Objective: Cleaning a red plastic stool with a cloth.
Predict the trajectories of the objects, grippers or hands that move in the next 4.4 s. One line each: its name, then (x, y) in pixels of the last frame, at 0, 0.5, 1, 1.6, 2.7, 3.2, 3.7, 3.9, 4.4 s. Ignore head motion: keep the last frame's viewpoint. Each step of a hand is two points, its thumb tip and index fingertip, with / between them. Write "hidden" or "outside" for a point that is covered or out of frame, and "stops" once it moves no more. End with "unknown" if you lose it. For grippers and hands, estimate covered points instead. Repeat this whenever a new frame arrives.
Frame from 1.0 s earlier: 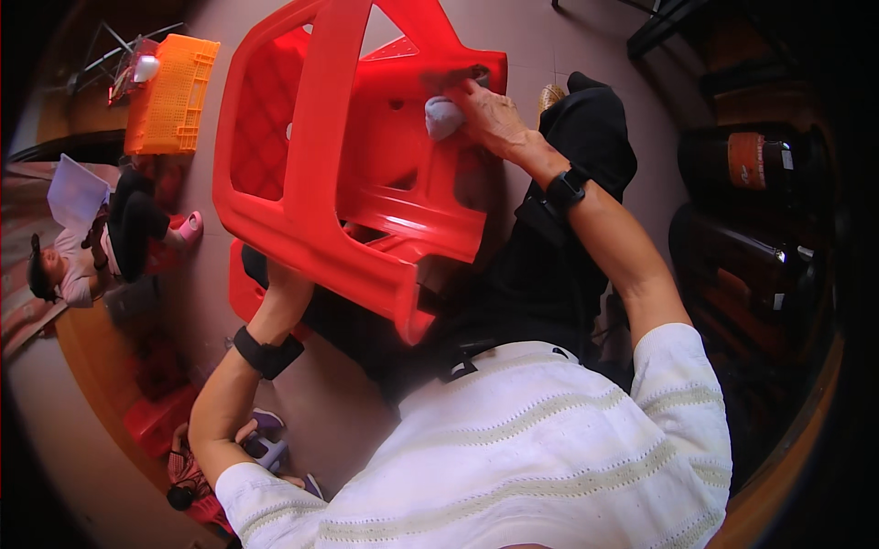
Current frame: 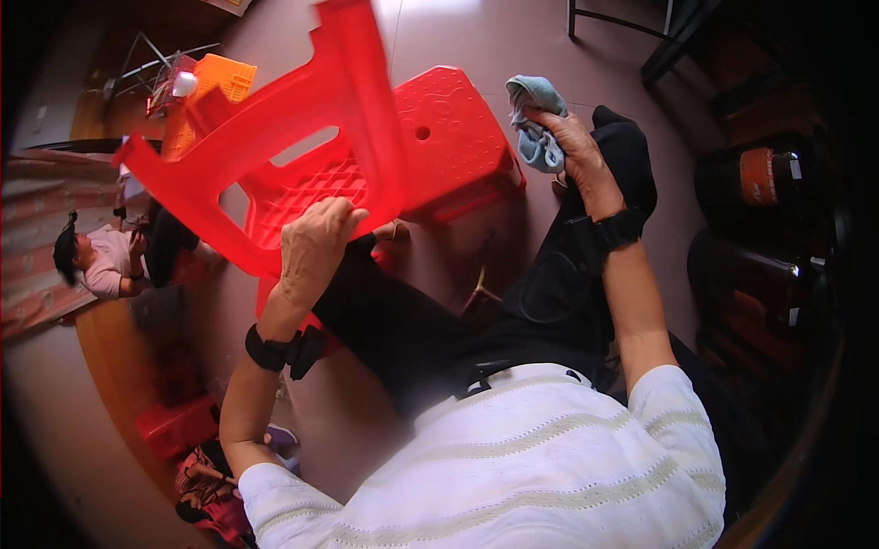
red plastic stool: (286, 162) (233, 177) (193, 263) (243, 226) (260, 229) (241, 250) (237, 277) (240, 308) (285, 314)
light blue cloth: (537, 121) (506, 132) (420, 101) (255, 295) (304, 325) (296, 140) (323, 255) (350, 220) (459, 139)
left hand: (363, 212)/(344, 217) (280, 225)/(276, 241) (174, 379)/(189, 355) (233, 350)/(228, 324) (275, 344)/(288, 307) (241, 359)/(237, 325) (216, 369)/(221, 329) (218, 395)/(226, 369) (240, 372)/(250, 357)
right hand: (530, 109)/(526, 104) (500, 134)/(498, 124) (429, 122)/(418, 81) (278, 292)/(232, 274) (339, 354)/(313, 372) (308, 180)/(301, 119) (344, 269)/(323, 238) (373, 229)/(349, 199) (479, 151)/(461, 121)

